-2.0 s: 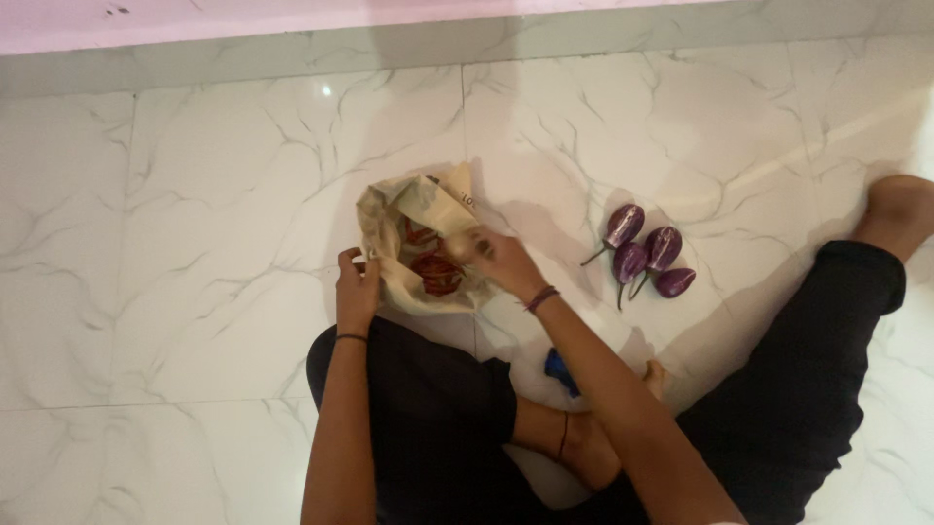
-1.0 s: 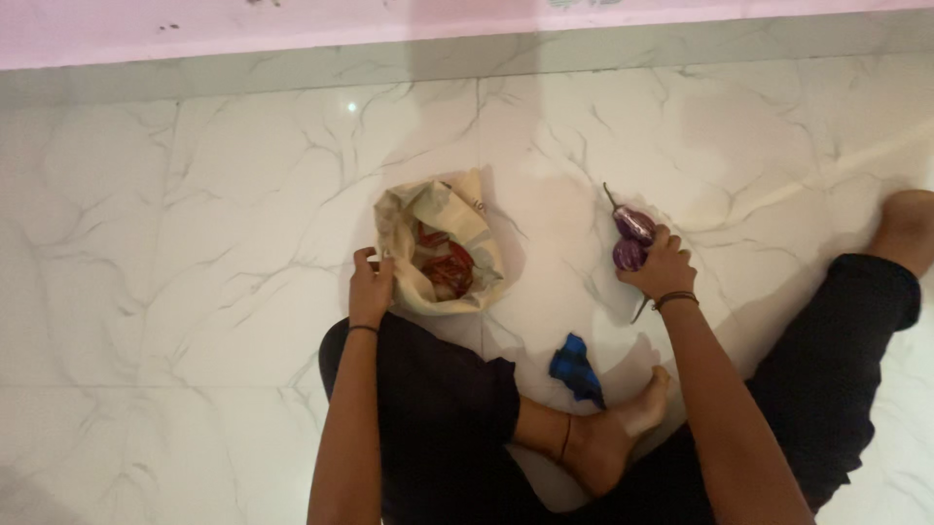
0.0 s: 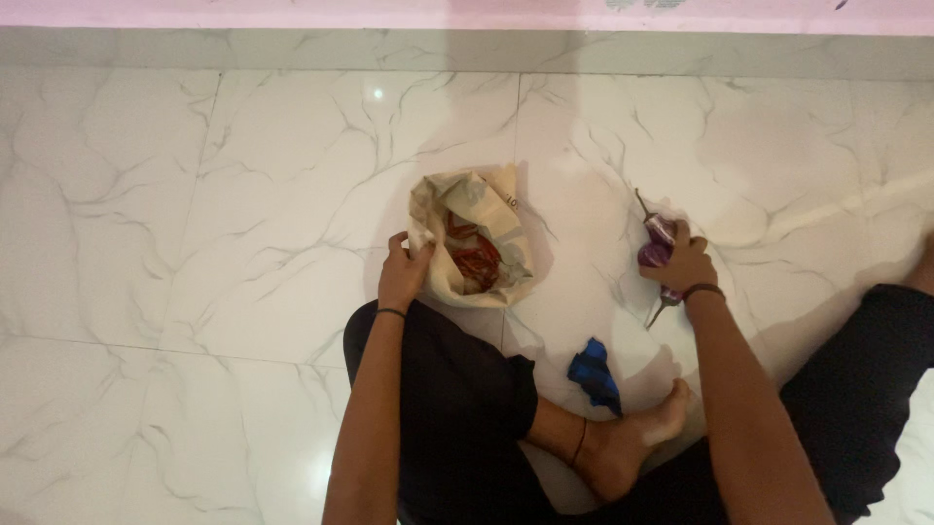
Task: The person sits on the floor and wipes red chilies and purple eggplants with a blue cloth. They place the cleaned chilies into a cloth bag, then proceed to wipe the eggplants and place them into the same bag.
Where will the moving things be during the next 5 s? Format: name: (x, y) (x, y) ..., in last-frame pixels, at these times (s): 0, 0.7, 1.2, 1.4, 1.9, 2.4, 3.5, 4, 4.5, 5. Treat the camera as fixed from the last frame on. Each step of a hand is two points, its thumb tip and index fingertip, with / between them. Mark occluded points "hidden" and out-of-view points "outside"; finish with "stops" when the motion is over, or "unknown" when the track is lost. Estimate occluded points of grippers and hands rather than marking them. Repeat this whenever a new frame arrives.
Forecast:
beige cloth bag: (470, 239) (470, 236) (464, 234) (463, 233) (462, 225) (418, 219) (403, 232) stops
blue cloth: (594, 376) (594, 376) (594, 376) (594, 376) (594, 376) (617, 355) (617, 353) (611, 345) (610, 345) (610, 352)
bunch of purple eggplants: (660, 251) (466, 260) (413, 247) stops
stemless purple eggplant: (713, 308) (713, 308) (716, 306) (634, 307) (442, 250) stops
small pale purple eggplant: hidden hidden hidden hidden hidden (513, 191) hidden hidden (491, 203) (430, 223)
left hand: (430, 246)/(406, 236) (422, 247)/(414, 225) (409, 241)/(401, 225) (413, 241)/(403, 222) (401, 233)/(393, 217) (330, 233)/(338, 226) (541, 230)/(528, 179) (514, 210)/(516, 192) (493, 214)/(476, 194) (492, 293)/(460, 261)
right hand: (640, 273)/(680, 220) (483, 233)/(482, 227) (655, 328)/(697, 289) (612, 315)/(621, 287) (585, 352)/(607, 305) (609, 351)/(618, 340) (611, 343)/(617, 336) (610, 333)/(621, 333) (609, 332)/(619, 331) (610, 330)/(617, 326)

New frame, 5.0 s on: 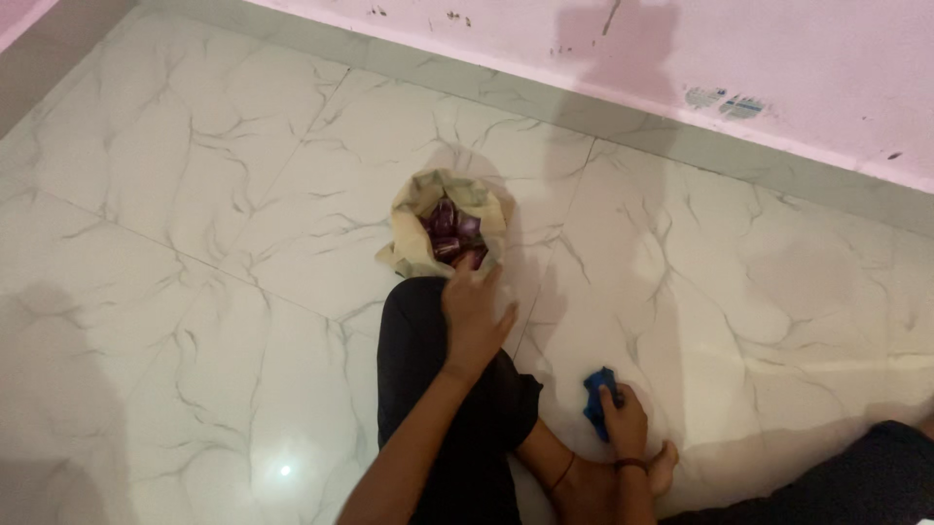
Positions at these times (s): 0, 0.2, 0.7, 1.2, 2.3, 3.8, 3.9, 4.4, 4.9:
blue cloth: (598, 400) (607, 401) (717, 432) hidden (534, 403) (513, 385) (513, 387) (511, 388) (522, 377)
stemless purple eggplant: (474, 255) (474, 255) (474, 255) (474, 255) (474, 255) (467, 229) (466, 221) (495, 222) (527, 264)
left hand: (508, 304)/(490, 268) (377, 414)/(350, 379) (346, 493)/(320, 459) (439, 373)/(456, 339) (357, 267)/(354, 253) (475, 244)/(456, 222) (476, 234)/(455, 217) (500, 240)/(491, 213) (520, 255)/(535, 252)
right hand: (604, 385)/(612, 385) (609, 386)/(615, 386) (711, 419)/(726, 416) outside (535, 400)/(541, 403) (514, 389)/(518, 383) (515, 390)/(519, 383) (511, 391)/(515, 384) (524, 381)/(525, 362)

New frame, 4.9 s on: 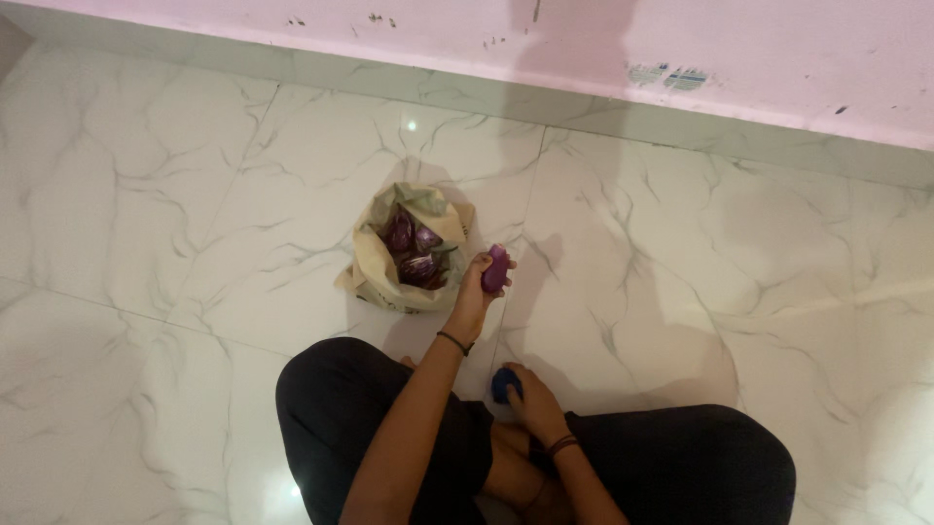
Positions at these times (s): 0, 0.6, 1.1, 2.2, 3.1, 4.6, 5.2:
blue cloth: (505, 385) (596, 310) (541, 318) (526, 304) (535, 289) (536, 344) (529, 299)
stemless purple eggplant: (495, 270) (550, 308) (536, 293) (527, 281) (526, 307) (522, 291) (518, 285)
left hand: (487, 260)/(502, 254) (538, 293)/(558, 287) (524, 282)/(541, 273) (508, 270)/(531, 266) (516, 280)/(541, 277) (509, 273)/(527, 268) (501, 270)/(524, 267)
right hand: (508, 387)/(506, 366) (606, 315)/(616, 286) (552, 347)/(552, 307) (524, 336)/(524, 305) (536, 326)/(521, 285) (551, 350)/(547, 317) (521, 347)/(508, 306)

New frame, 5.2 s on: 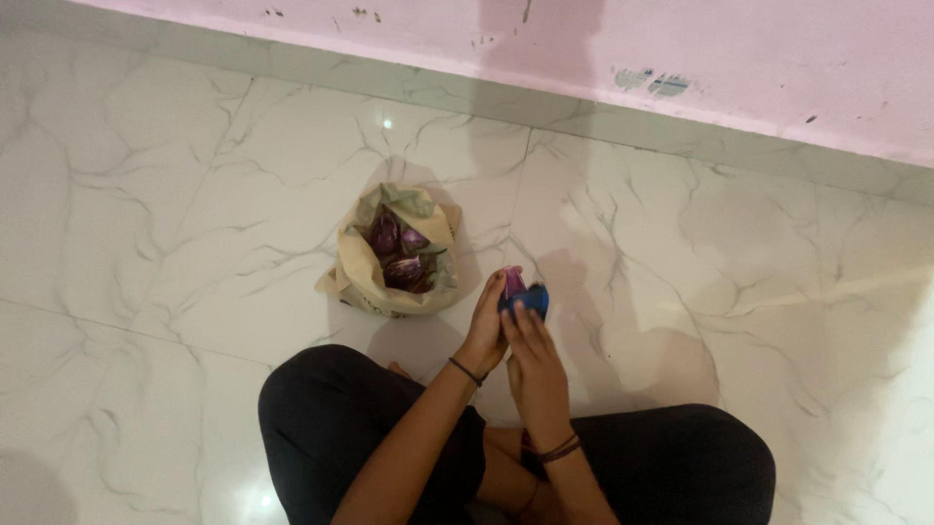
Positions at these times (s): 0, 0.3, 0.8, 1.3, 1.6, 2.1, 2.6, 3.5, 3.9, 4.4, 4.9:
blue cloth: (527, 302) (518, 327) (526, 273) (524, 323) (553, 312) (522, 308) (546, 327) (536, 341) (526, 296) (524, 316) (525, 292)
right hand: (518, 350)/(506, 310) (522, 363)/(508, 330) (532, 311)/(521, 272) (520, 361)/(514, 327) (568, 326)/(567, 297) (514, 344)/(514, 307) (555, 337)/(556, 312) (549, 352)/(544, 323) (524, 330)/(518, 290) (525, 333)/(535, 297) (518, 327)/(515, 292)

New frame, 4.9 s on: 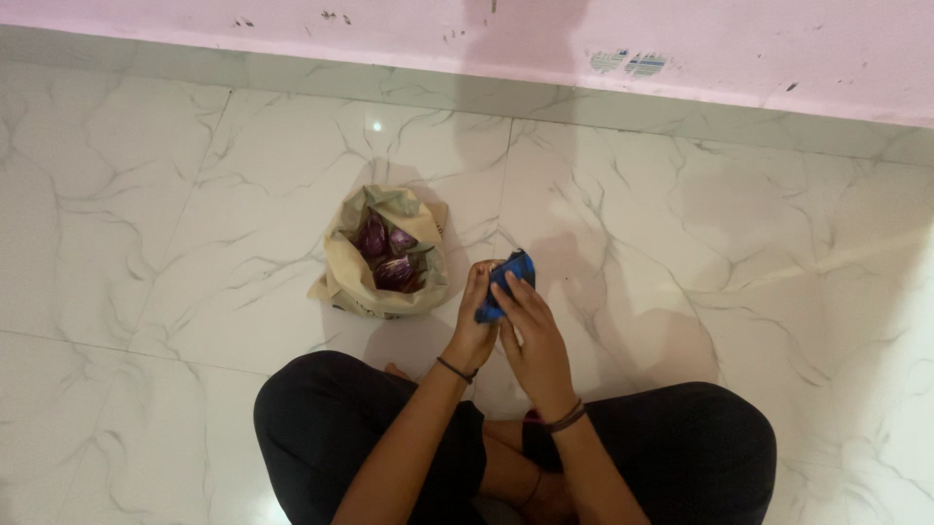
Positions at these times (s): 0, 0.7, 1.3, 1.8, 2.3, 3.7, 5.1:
blue cloth: (506, 284) (509, 330) (507, 315) (534, 303) (505, 325) (529, 292) (509, 310)
stemless purple eggplant: (498, 292) (500, 295) (495, 287) (505, 294) (496, 287) (510, 309) (489, 292)
left hand: (477, 267)/(499, 268) (478, 267)/(498, 270) (468, 267)/(493, 266) (481, 267)/(509, 272) (468, 265)/(500, 272) (492, 274)/(515, 281) (462, 267)/(487, 271)
right hand: (502, 319)/(496, 284) (515, 340)/(521, 309) (508, 343)/(501, 315) (551, 305)/(533, 282) (518, 344)/(507, 310) (541, 318)/(541, 290) (507, 322)/(512, 287)

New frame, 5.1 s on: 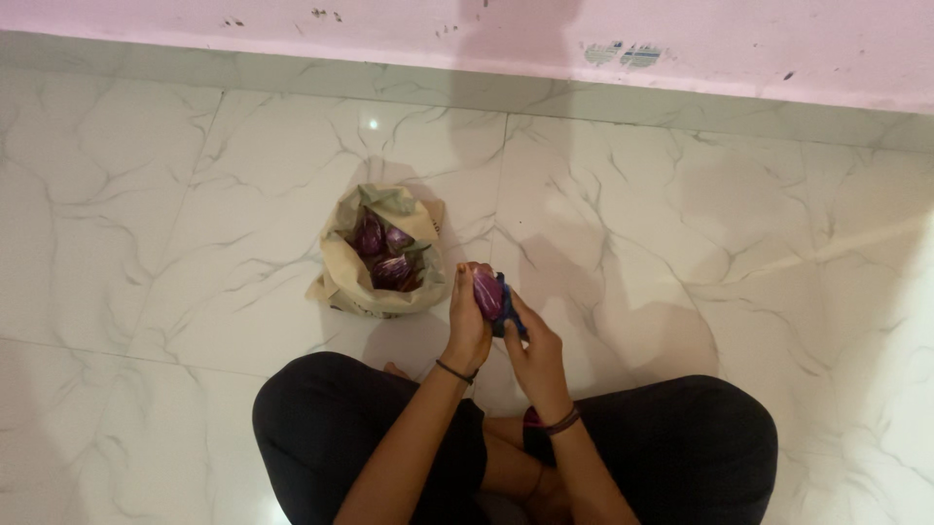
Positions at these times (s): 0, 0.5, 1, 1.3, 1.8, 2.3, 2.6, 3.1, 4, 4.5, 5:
blue cloth: (508, 309) (508, 299) (515, 303) (521, 330) (650, 299) (653, 298) (656, 298) (585, 277) (541, 334) (521, 298) (560, 279)
stemless purple eggplant: (487, 292) (487, 289) (497, 296) (508, 304) (640, 280) (640, 280) (636, 284) (652, 274) stops
long-stemmed striped purple eggplant: (391, 271) (391, 271) (391, 271) (391, 271) (390, 261) (390, 254) (389, 250) (519, 290) (506, 291) (501, 289) (512, 295)
left hand: (460, 266)/(486, 270) (463, 267)/(493, 277) (470, 272)/(491, 278) (487, 281)/(500, 284) (417, 263)/(404, 243) (406, 285)/(386, 253) (404, 254)/(377, 237) (497, 273)/(522, 252) (485, 272)/(508, 267) (485, 274)/(500, 266) (492, 278)/(511, 271)
right hand: (506, 321)/(511, 286) (506, 342)/(503, 304) (524, 304)/(511, 282) (526, 318)/(517, 305) (643, 290)/(654, 284) (650, 295)/(663, 288) (655, 295)/(664, 288) (601, 287)/(597, 266) (557, 341)/(543, 316) (520, 343)/(509, 304) (561, 310)/(554, 275)

